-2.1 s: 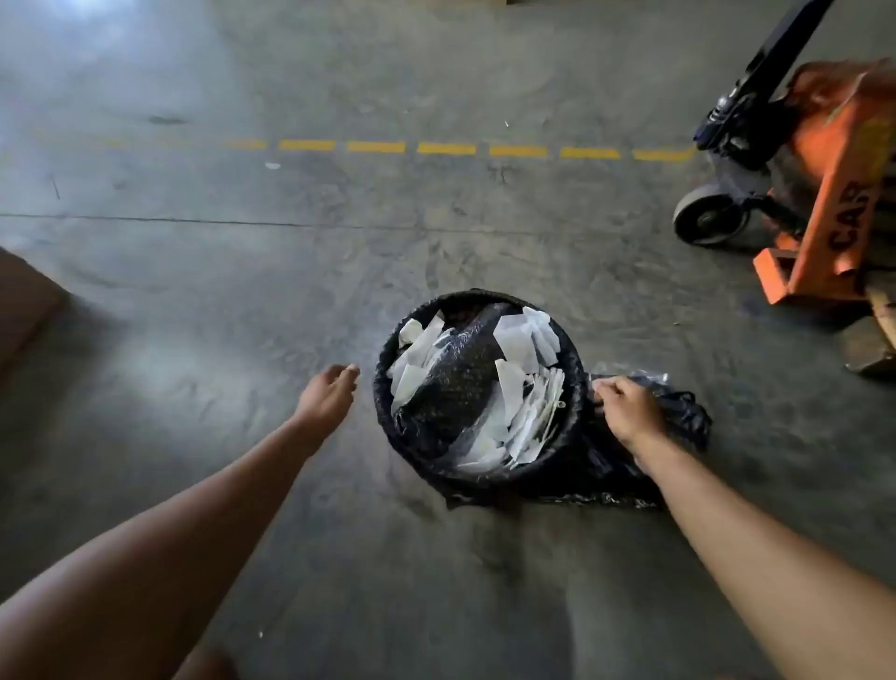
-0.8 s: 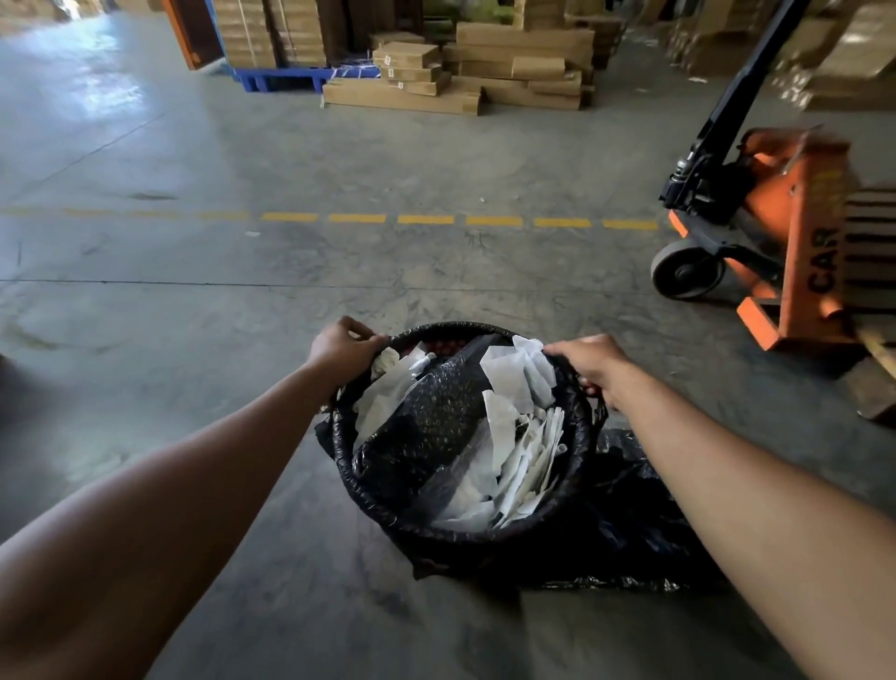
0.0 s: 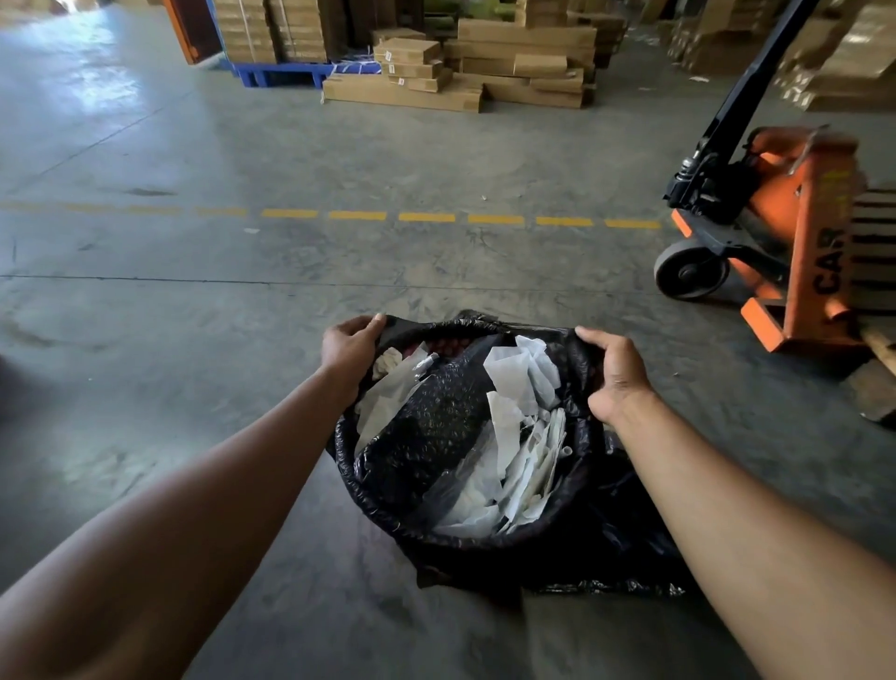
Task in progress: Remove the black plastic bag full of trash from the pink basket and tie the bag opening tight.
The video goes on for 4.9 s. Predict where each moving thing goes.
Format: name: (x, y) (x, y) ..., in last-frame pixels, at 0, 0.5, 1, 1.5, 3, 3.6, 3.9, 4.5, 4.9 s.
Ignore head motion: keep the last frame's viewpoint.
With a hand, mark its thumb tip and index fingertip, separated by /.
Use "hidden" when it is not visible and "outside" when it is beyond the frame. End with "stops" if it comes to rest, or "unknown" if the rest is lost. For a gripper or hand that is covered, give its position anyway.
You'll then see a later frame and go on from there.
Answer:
black trash bag full of waste: (465, 435) (465, 440) (459, 441) (462, 425) (469, 481) (466, 460) (459, 458) (477, 465) (475, 461)
left hand: (381, 312)/(386, 320) (346, 393)/(332, 401) (323, 474)/(328, 483) (281, 355)/(295, 364) (513, 406)/(527, 385) (494, 316)/(534, 355) (462, 319)/(488, 365) (481, 412)/(471, 401) (461, 374)/(449, 364)
right hand: (564, 335)/(561, 338) (593, 394)/(609, 390) (584, 527)/(603, 523) (659, 370)/(645, 391) (470, 395)/(484, 385) (519, 360)/(507, 347) (517, 386)/(524, 386) (505, 364)/(456, 315) (494, 385)/(483, 377)

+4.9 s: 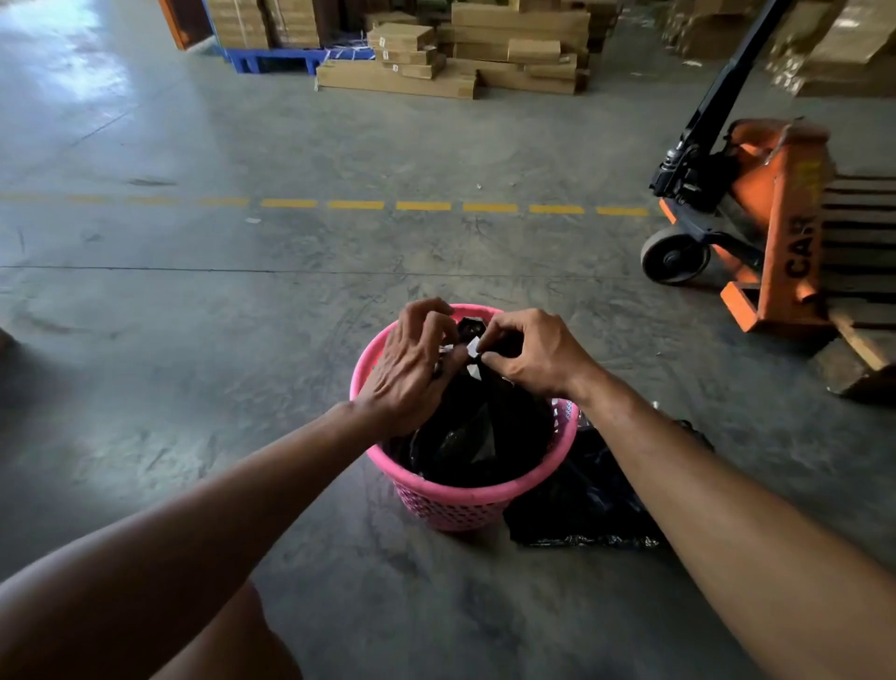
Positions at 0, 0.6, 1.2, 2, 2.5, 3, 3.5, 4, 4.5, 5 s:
black trash bag full of waste: (473, 423) (461, 414) (474, 426) (468, 432) (448, 435) (459, 426) (481, 424) (497, 420) (498, 423) (499, 388)
pink plastic basket: (462, 421) (462, 421) (462, 421) (462, 421) (462, 421) (462, 421) (462, 421) (462, 421) (462, 421) (463, 465)
left hand: (461, 349)/(450, 340) (383, 408)/(376, 393) (456, 344)/(472, 355) (459, 349)/(476, 367) (473, 402)/(475, 351) (445, 366)/(464, 348) (455, 398)/(458, 372) (464, 394)/(460, 384) (492, 393)/(476, 389) (484, 299)/(467, 309)
right hand: (489, 358)/(480, 351) (538, 391)/(537, 389) (533, 373)/(540, 377) (492, 370)/(493, 364) (472, 402)/(477, 400) (486, 370)/(488, 367) (541, 379)/(553, 363) (556, 385)/(570, 364) (563, 386)/(572, 364) (569, 375)/(570, 363)

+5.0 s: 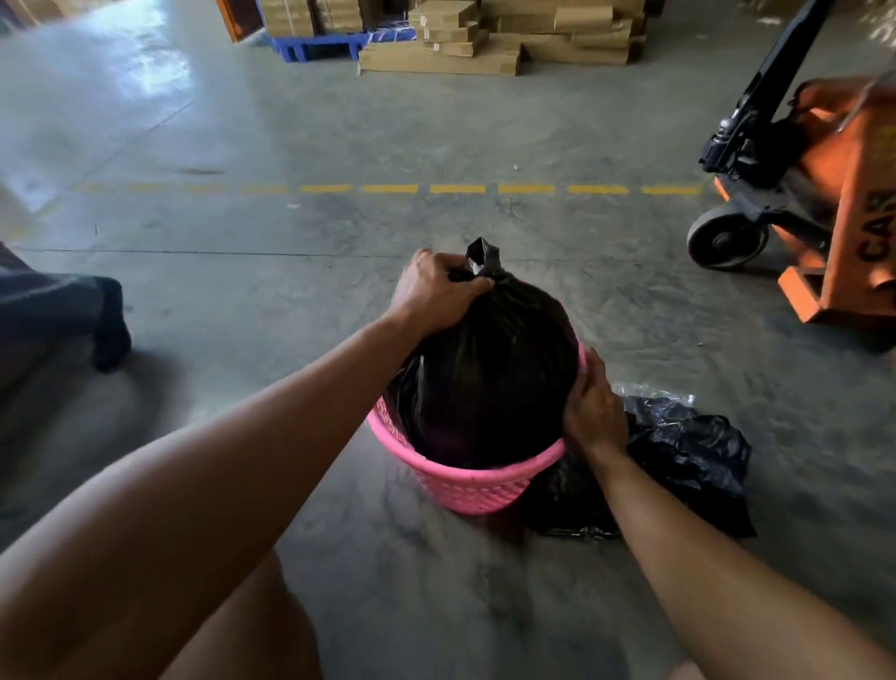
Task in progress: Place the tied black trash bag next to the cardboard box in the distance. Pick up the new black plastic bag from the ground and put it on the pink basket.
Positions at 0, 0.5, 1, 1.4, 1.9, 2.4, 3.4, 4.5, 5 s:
black trash bag full of waste: (484, 367) (412, 205) (54, 374) outside outside outside outside hidden hidden
pink plastic basket: (476, 449) (465, 410) (465, 410) (465, 410) (465, 410) (465, 410) (465, 410) (463, 385) (458, 390)
new empty black plastic bag: (658, 471) (658, 471) (658, 471) (658, 471) (658, 471) (658, 471) (658, 471) (658, 471) (631, 472)
left hand: (489, 279)/(472, 290) (389, 80)/(397, 122) (50, 262)/(62, 268) outside outside outside outside (522, 488)/(506, 469) (527, 479)/(506, 473)
right hand: (581, 361)/(586, 348) (460, 277)/(506, 207) (215, 368)/(255, 282) (0, 547)/(85, 405) outside outside outside (626, 413)/(624, 412) (630, 521)/(612, 468)

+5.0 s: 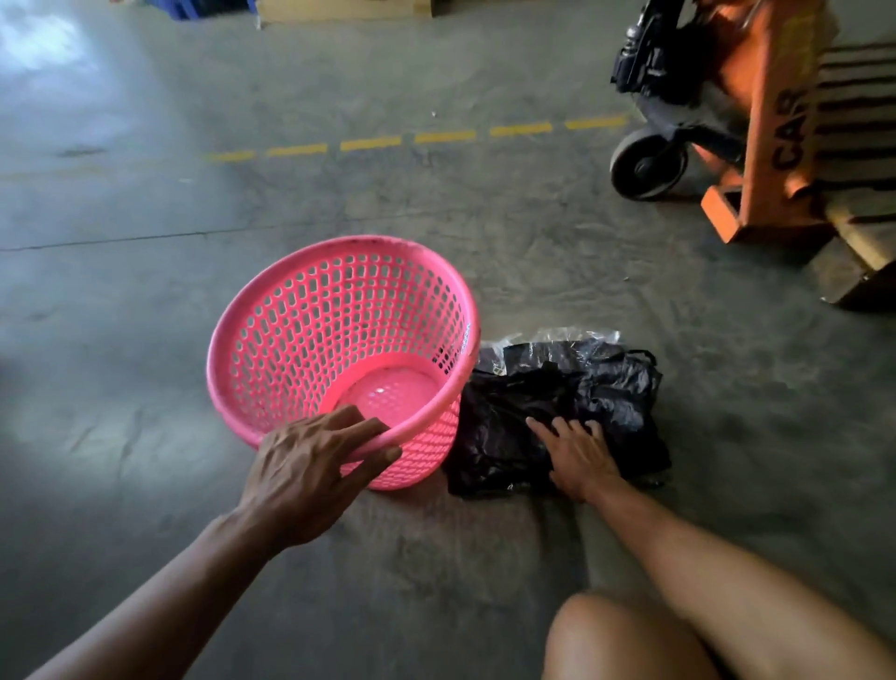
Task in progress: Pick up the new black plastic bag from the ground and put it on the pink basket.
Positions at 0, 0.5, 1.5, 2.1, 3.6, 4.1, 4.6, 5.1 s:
pink plastic basket: (350, 358) (337, 361) (222, 408) stops
new empty black plastic bag: (549, 421) (572, 359) (333, 346) (314, 371) (269, 348) (281, 358) (281, 353) (312, 400)
left hand: (396, 447)/(381, 443) (381, 457)/(367, 450) (227, 283)/(228, 287) (252, 307)/(256, 320) (80, 278)/(118, 295) (98, 282)/(99, 313) (82, 330)/(119, 306) (177, 479)/(169, 383)
right hand: (554, 472)/(534, 419) (615, 342)/(611, 335) (406, 192)/(502, 248) (354, 321)/(374, 339) (473, 346)/(532, 254) (459, 355)/(520, 262) (472, 356)/(534, 276) (466, 444)/(504, 335)

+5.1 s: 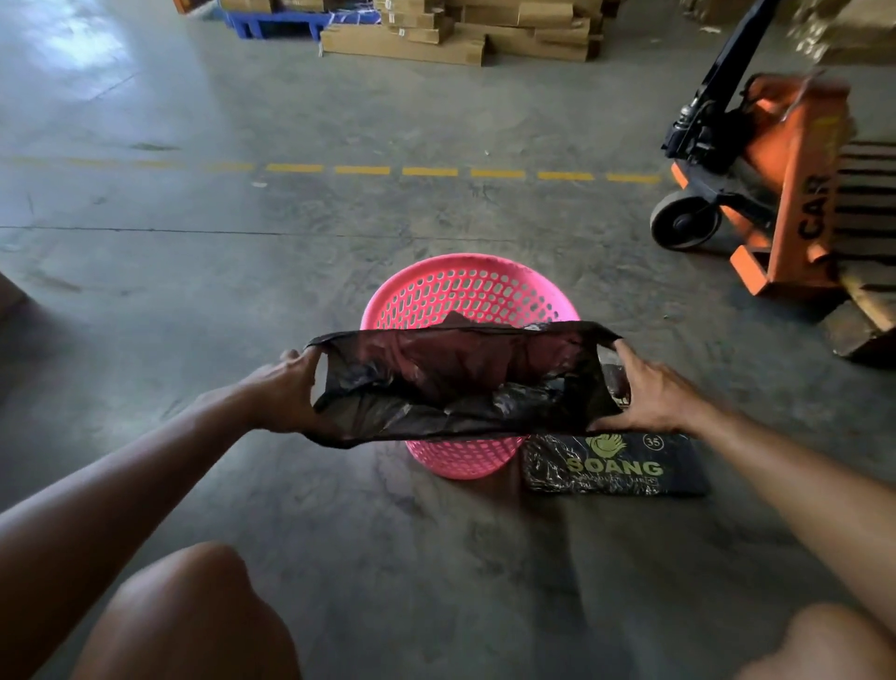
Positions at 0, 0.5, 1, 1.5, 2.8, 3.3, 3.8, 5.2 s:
pink plastic basket: (469, 362) (469, 362) (469, 362) (469, 362) (463, 383) (456, 383) (465, 383) (462, 371)
new empty black plastic bag: (462, 381) (465, 368) (472, 374) (471, 372) (473, 390) (467, 386) (466, 386) (461, 355)
left hand: (339, 436)/(323, 358) (354, 331)/(364, 343) (407, 333)/(400, 313) (375, 274)/(367, 282) (378, 296)/(398, 316) (373, 327)/(375, 334) (350, 320)/(354, 340) (393, 377)/(361, 357)
right hand: (582, 430)/(608, 347) (593, 324)/(593, 328) (535, 327)/(534, 308) (548, 273)/(554, 277) (533, 296)/(539, 295) (519, 302)/(523, 306) (548, 305)/(539, 325) (546, 349)/(571, 318)

